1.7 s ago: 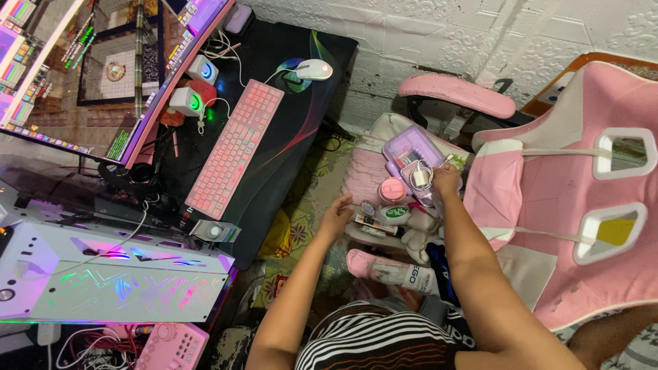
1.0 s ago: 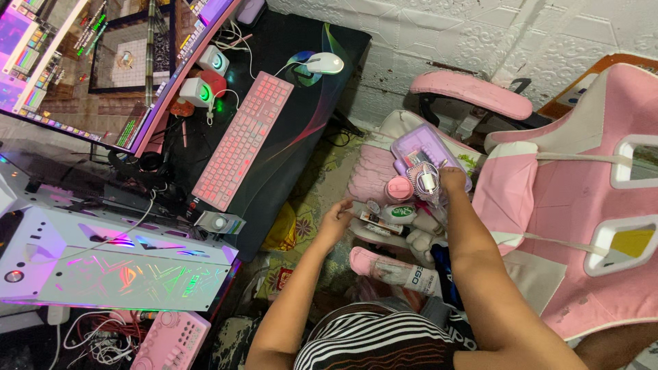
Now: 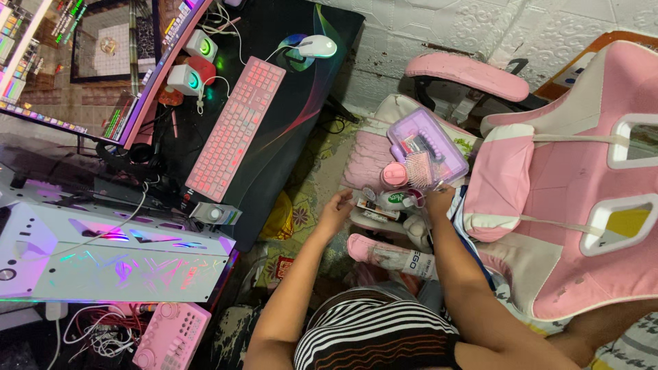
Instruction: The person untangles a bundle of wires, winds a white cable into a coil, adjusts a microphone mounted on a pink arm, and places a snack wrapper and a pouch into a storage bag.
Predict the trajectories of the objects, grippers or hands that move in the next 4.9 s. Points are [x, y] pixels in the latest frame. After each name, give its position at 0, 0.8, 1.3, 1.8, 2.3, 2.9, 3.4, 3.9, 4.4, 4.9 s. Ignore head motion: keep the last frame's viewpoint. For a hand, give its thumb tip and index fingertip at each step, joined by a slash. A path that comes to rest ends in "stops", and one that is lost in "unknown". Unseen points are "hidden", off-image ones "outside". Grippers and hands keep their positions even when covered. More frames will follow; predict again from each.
coiled white charger cable: [413, 200] [399, 223] hidden hidden hidden hidden hidden hidden hidden hidden
tangled red and black cable: [121, 321] [121, 321] [121, 321] [121, 321] [121, 321] [121, 321] [121, 321] [118, 324] [129, 321] [118, 337]
left hand: [353, 204]/[350, 191] [334, 205]/[331, 192] [280, 212]/[272, 201] [208, 260]/[194, 252] [142, 323]/[127, 320] outside outside [91, 350]/[99, 344] [93, 352]/[97, 348] outside/[97, 369]
right hand: [428, 183]/[442, 179] [412, 179]/[430, 170] [338, 152]/[340, 138] [242, 184]/[235, 173] [124, 266]/[107, 260] [55, 346]/[33, 345] [76, 342]/[59, 342] [111, 329]/[98, 324] [142, 315]/[135, 306] [129, 318]/[127, 310]

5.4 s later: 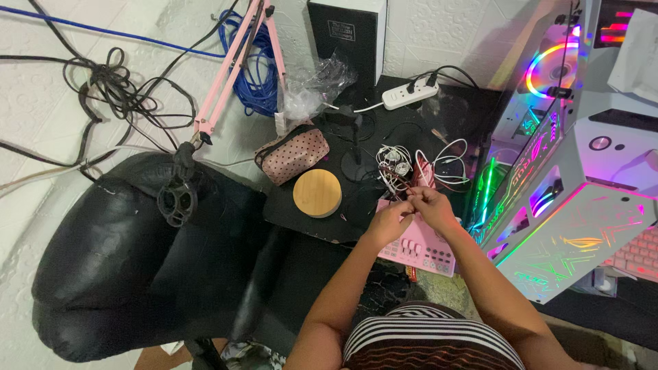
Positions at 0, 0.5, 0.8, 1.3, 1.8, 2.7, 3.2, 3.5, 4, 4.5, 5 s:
pink microphone arm with black shock mount: [216, 95] [216, 95] [216, 95] [210, 96] [221, 101] [250, 106] [248, 117] [247, 116] [234, 120] [238, 116] [266, 106]
black phone stand: [353, 139] [353, 139] [353, 139] [353, 139] [353, 139] [353, 139] [353, 139] [346, 162] [371, 130] [445, 94] [460, 103]
tangled red and black cable: [409, 193] [414, 194] [413, 188] [410, 189] [404, 192] [412, 196] [411, 214] stops
left hand: [412, 217]/[413, 210] [398, 205]/[400, 196] [270, 152]/[271, 151] [182, 141]/[171, 147] [209, 153]/[205, 152] [236, 143]/[247, 161] [233, 178]/[257, 182] [245, 185]/[256, 184] [244, 190]/[257, 178] [233, 163]/[252, 157] [274, 144]/[292, 142]
right hand: [410, 197]/[408, 192] [433, 195]/[427, 193] [429, 198]/[423, 200] [429, 203]/[423, 201] [429, 201]/[425, 202] [415, 215]/[416, 211] [386, 171]/[389, 166] [340, 165]/[345, 152] [371, 123]/[373, 124] [448, 83]/[454, 80] [465, 93]/[472, 91]

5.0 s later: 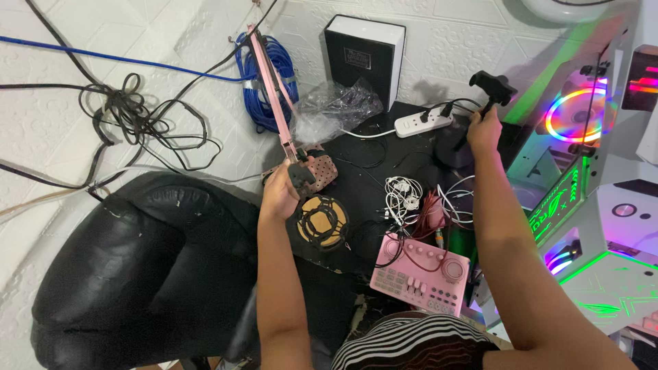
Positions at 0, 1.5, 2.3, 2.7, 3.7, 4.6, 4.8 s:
pink microphone arm with black shock mount: [281, 121] [278, 147] [278, 147] [278, 147] [278, 147] hidden hidden
black phone stand: [474, 123] [488, 131] [488, 131] [488, 131] [488, 131] hidden hidden
clear plastic bag: [332, 113] [345, 126] [419, 166] [492, 213] outside outside outside
left hand: [286, 159]/[304, 157] [317, 177]/[312, 170] [371, 264]/[362, 246] [433, 315]/[446, 302] outside outside outside
right hand: [476, 112]/[483, 110] [392, 148]/[394, 147] [478, 169]/[479, 171] [575, 207]/[577, 205] outside outside outside

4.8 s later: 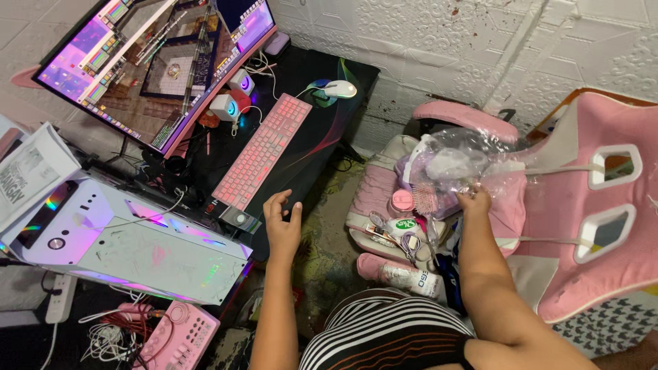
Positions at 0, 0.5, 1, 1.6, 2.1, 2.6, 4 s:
clear plastic bag: [468, 164] [464, 172] [456, 159] [469, 159] [516, 165] [492, 178] hidden
left hand: [298, 204]/[291, 192] [290, 216]/[284, 205] [286, 220]/[279, 210] [281, 225]/[274, 215] [284, 223]/[277, 214] [279, 225]/[273, 215] [136, 367]/outside
right hand: [476, 174]/[474, 169] [474, 182]/[469, 176] [471, 165]/[458, 157] [490, 162]/[485, 160] [508, 184]/[503, 186] [449, 194]/[449, 198] [173, 236]/[163, 226]

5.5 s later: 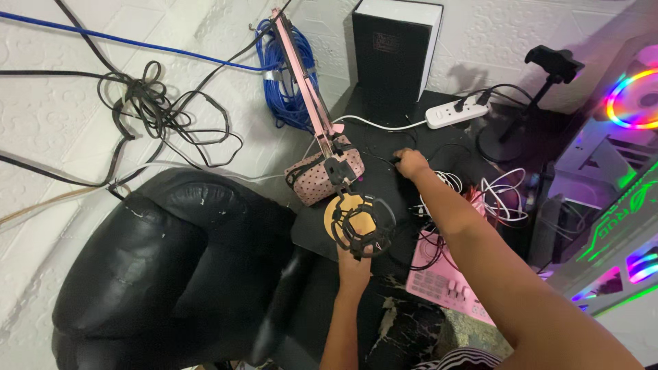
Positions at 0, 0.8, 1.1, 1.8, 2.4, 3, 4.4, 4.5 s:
thin black headband: [391, 144] [391, 144] [391, 144] [391, 150] [434, 142] [637, 275] outside outside
left hand: [369, 246]/[359, 231] [350, 242]/[345, 230] [347, 245]/[344, 234] [362, 244]/[355, 233] [412, 254]/[406, 239] [482, 278]/[470, 257] outside outside
right hand: [396, 166]/[393, 153] [376, 145]/[376, 146] [386, 134]/[388, 133] [397, 153]/[400, 146] [461, 139]/[461, 139] [654, 247]/[641, 243] outside outside

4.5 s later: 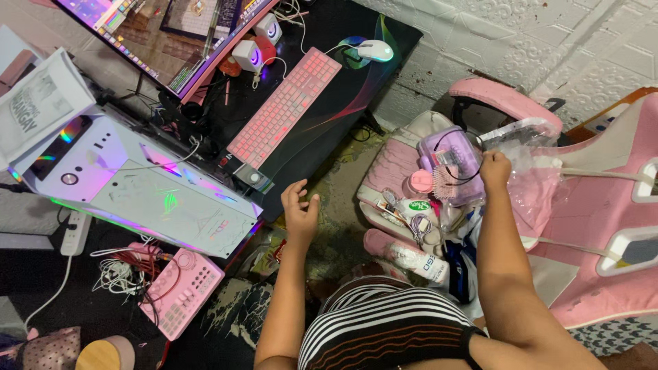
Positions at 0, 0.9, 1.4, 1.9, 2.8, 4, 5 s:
thin black headband: [458, 157] [458, 190] [433, 211] [433, 211] [433, 211] hidden hidden
red snack wrapper: [283, 255] [283, 255] [283, 255] [283, 255] [283, 255] [305, 242] [302, 250]
left hand: [315, 195]/[305, 181] [308, 204]/[298, 192] [292, 220]/[280, 209] [263, 266]/[246, 262] [263, 299]/[251, 294] [321, 240]/[313, 241] [318, 249]/[314, 250]
right hand: [485, 146]/[485, 150] [478, 180]/[486, 181] [422, 142]/[424, 141] [314, 199]/[317, 203] [288, 229]/[287, 239] [327, 208]/[322, 215] [332, 213]/[324, 221]

